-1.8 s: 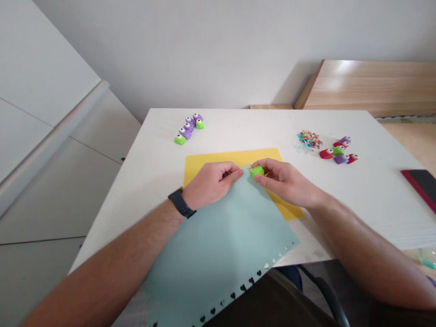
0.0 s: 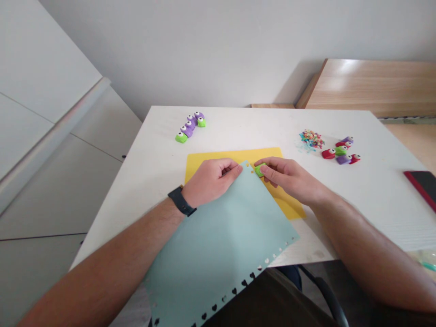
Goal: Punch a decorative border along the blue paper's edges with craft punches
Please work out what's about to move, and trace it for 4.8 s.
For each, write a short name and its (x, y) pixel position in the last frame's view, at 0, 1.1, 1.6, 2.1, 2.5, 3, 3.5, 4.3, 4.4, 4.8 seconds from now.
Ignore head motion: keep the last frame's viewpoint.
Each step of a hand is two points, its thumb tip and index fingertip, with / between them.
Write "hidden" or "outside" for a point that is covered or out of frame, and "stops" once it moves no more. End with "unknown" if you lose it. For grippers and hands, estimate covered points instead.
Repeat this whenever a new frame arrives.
green craft punch: (260, 171) (258, 176) (258, 177) (258, 178) (257, 178) (255, 180) (254, 179) (257, 176) (257, 176) (260, 171)
left hand: (244, 168)/(238, 179) (244, 168)/(239, 178) (245, 169)/(240, 178) (246, 169)/(240, 178) (256, 186)/(244, 176) (263, 191)/(242, 184) (260, 190)/(247, 182) (251, 176)/(244, 179) (248, 173)/(239, 181) (246, 171)/(235, 182)
right hand: (258, 168)/(254, 172) (254, 180)/(250, 179) (253, 185)/(250, 181) (252, 185)/(250, 181) (252, 186)/(248, 180) (253, 187)/(247, 181) (253, 186)/(247, 181) (253, 183)/(249, 175) (253, 183)/(249, 174) (256, 177)/(252, 170)

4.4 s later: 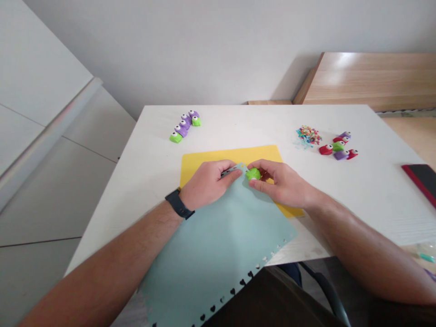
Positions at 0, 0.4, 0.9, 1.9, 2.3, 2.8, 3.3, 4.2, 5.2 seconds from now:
left hand: (244, 172)/(236, 180) (242, 170)/(231, 181) (239, 168)/(229, 179) (238, 167)/(228, 179) (239, 168)/(230, 178) (244, 174)/(234, 179) (256, 190)/(243, 166) (255, 190)/(245, 165) (245, 175)/(239, 168)

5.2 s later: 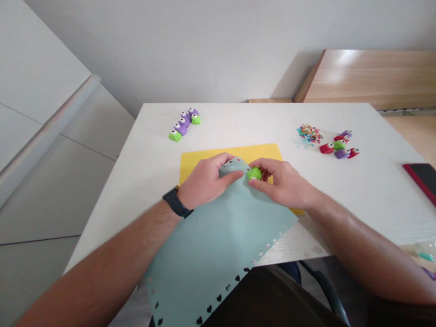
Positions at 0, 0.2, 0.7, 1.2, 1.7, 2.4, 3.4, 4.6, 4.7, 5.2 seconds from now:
light blue paper sheet: (216, 239) (216, 238) (214, 240) (214, 243) (213, 247) (212, 247) (211, 244) (212, 237) (211, 236) (213, 233)
green craft punch: (254, 174) (256, 171) (264, 158) (267, 154) (262, 157) (270, 148) (301, 139) (265, 157) (263, 159) (260, 167)
left hand: (245, 174)/(239, 166) (242, 171)/(233, 173) (241, 172)/(237, 173) unknown
right hand: (250, 182)/(247, 173) (252, 179)/(248, 170) (258, 163)/(257, 158) (263, 153)/(261, 154) (260, 163)/(258, 151) (269, 155)/(268, 143) (311, 128)/(301, 138) (264, 159)/(260, 152) (262, 163)/(259, 156) (258, 170)/(255, 164)

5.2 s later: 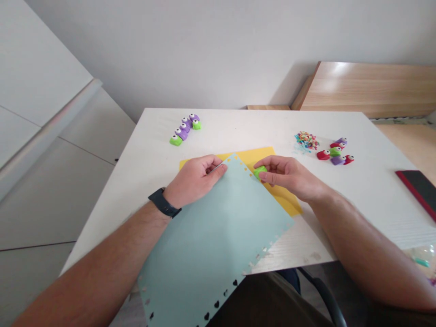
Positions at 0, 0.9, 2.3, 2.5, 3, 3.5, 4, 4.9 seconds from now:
green craft punch: (260, 173) (259, 173) (257, 177) (257, 177) (256, 179) (254, 180) (255, 178) (253, 181)
left hand: (229, 168)/(224, 174) (230, 168)/(224, 174) (231, 167)/(226, 171) (231, 168)/(226, 172) (231, 169)/(227, 171) (256, 195)/(253, 160) (261, 196)/(251, 177) (261, 198)/(251, 183)
right hand: (258, 176)/(255, 169) (257, 173)/(254, 171) (252, 184)/(251, 175) (251, 185)/(252, 176) (250, 185)/(251, 178) (250, 187)/(250, 179) (252, 186)/(261, 172) (251, 189)/(266, 180)

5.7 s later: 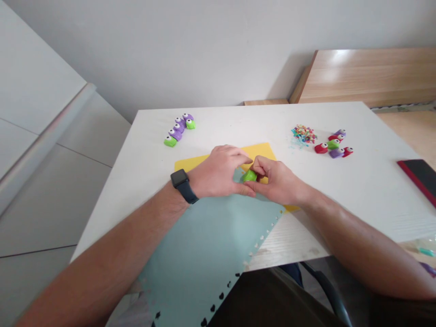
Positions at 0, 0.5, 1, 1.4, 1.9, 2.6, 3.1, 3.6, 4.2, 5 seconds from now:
green craft punch: (249, 176) (252, 171) (271, 154) (284, 144) (290, 144) (290, 141) (285, 146) (281, 147) (279, 148) (287, 143)
left hand: (255, 195)/(252, 167) (225, 169)/(219, 166) (223, 170)/(213, 178) stops

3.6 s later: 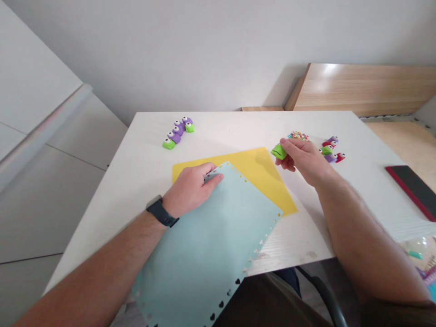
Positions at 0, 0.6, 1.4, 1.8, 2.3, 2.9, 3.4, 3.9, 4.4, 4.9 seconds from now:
light blue paper sheet: (207, 244) (207, 244) (206, 244) (206, 244) (207, 245) (210, 245) (212, 246) (214, 245) (217, 242) (213, 245)
green craft punch: (279, 152) (277, 152) (284, 148) (291, 147) (291, 142) (271, 157) (282, 151) hidden hidden hidden
green craft punch: (190, 128) (190, 128) (190, 128) (190, 128) (190, 128) (190, 128) (190, 128) (190, 128) (191, 128) (224, 133)
left hand: (221, 175)/(212, 183) (221, 176)/(212, 183) (221, 176)/(211, 183) (221, 176)/(210, 183) (221, 176)/(211, 182) (221, 177)/(213, 183) (223, 177)/(218, 181) (225, 176)/(223, 177) stops
right hand: (279, 138)/(279, 157) (278, 139)/(277, 157) (286, 134)/(285, 152) (292, 134)/(290, 150) (296, 132)/(294, 146) (273, 151)/(274, 155) (284, 142)/(286, 138) (211, 132)/(212, 125) (190, 127)/(194, 125) (224, 129)/(230, 130)

